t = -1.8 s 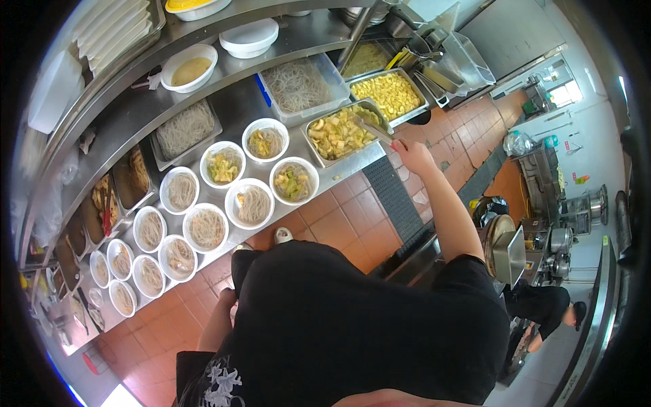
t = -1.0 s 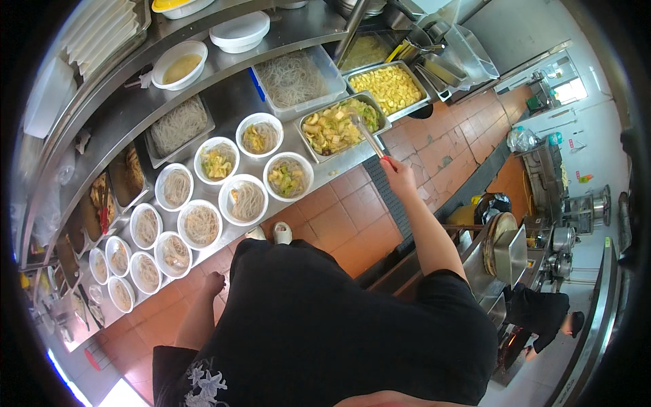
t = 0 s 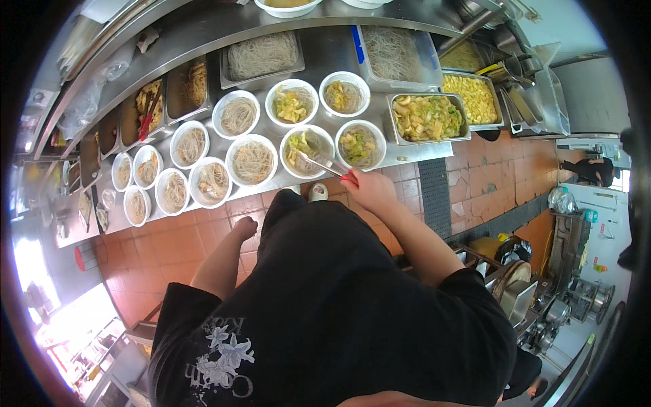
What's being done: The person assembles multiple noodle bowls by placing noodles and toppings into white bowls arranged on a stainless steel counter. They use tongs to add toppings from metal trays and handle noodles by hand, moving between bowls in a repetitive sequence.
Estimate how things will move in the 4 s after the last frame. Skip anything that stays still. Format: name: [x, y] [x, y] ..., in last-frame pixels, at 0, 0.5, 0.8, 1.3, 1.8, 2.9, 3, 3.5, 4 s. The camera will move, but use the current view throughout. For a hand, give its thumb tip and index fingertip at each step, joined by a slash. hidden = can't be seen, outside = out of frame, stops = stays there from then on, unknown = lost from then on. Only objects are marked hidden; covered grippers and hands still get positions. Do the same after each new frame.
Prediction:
red-handled metal tongs: [325, 167] [394, 151] [459, 157] [441, 145] [441, 147] [264, 126] [273, 123] [430, 140] [458, 138]
portion of cooked cabbage: hidden hidden hidden hidden [435, 120] [240, 113] stops
left hand: [254, 223]/[252, 227] [261, 227]/[258, 228] [264, 215]/[261, 218] [258, 214]/[257, 216] [255, 214]/[252, 217] [238, 244]/[235, 244] [237, 244]/[235, 246] [254, 232]/[253, 231] [260, 230]/[255, 234]
right hand: [346, 182]/[356, 179] [409, 180]/[416, 176] [464, 175]/[471, 183] [442, 167]/[451, 173] [445, 172]/[440, 180] [277, 141]/[293, 134] [285, 144]/[299, 136] [429, 164]/[439, 170] [462, 156]/[465, 161]

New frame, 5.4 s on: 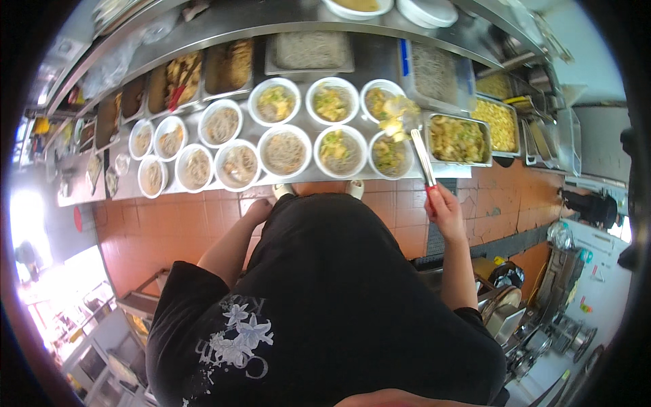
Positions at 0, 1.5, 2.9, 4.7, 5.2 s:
red-handled metal tongs: [422, 158] [310, 165] [475, 168] [244, 129] [244, 122]
portion of cooked cabbage: [398, 117] [284, 148] stops
left hand: [271, 206]/[268, 209] [283, 181]/[290, 185] [293, 220]/[290, 221] [240, 246]/[240, 248] [262, 225]/[262, 228]
right hand: [432, 190]/[424, 191] [329, 187]/[336, 166] [480, 186]/[484, 188] [261, 137]/[271, 125] [260, 142]/[271, 133]

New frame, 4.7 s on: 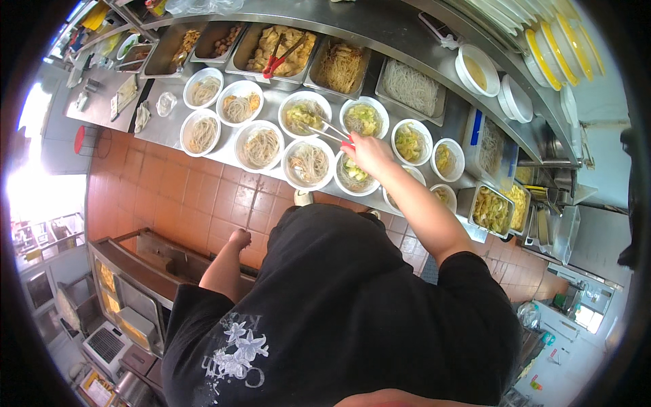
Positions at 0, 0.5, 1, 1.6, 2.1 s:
red-handled metal tongs: [331, 132] [335, 126] [482, 204] [510, 218] [502, 217]
left hand: [250, 238]/[249, 241] [281, 225]/[279, 228] [284, 222]/[280, 223] [305, 225]/[299, 228] [305, 239]/[298, 241]
right hand: [346, 147]/[356, 140] [348, 152]/[357, 148] [479, 232]/[479, 235] [521, 232]/[520, 232] [508, 232]/[509, 233]

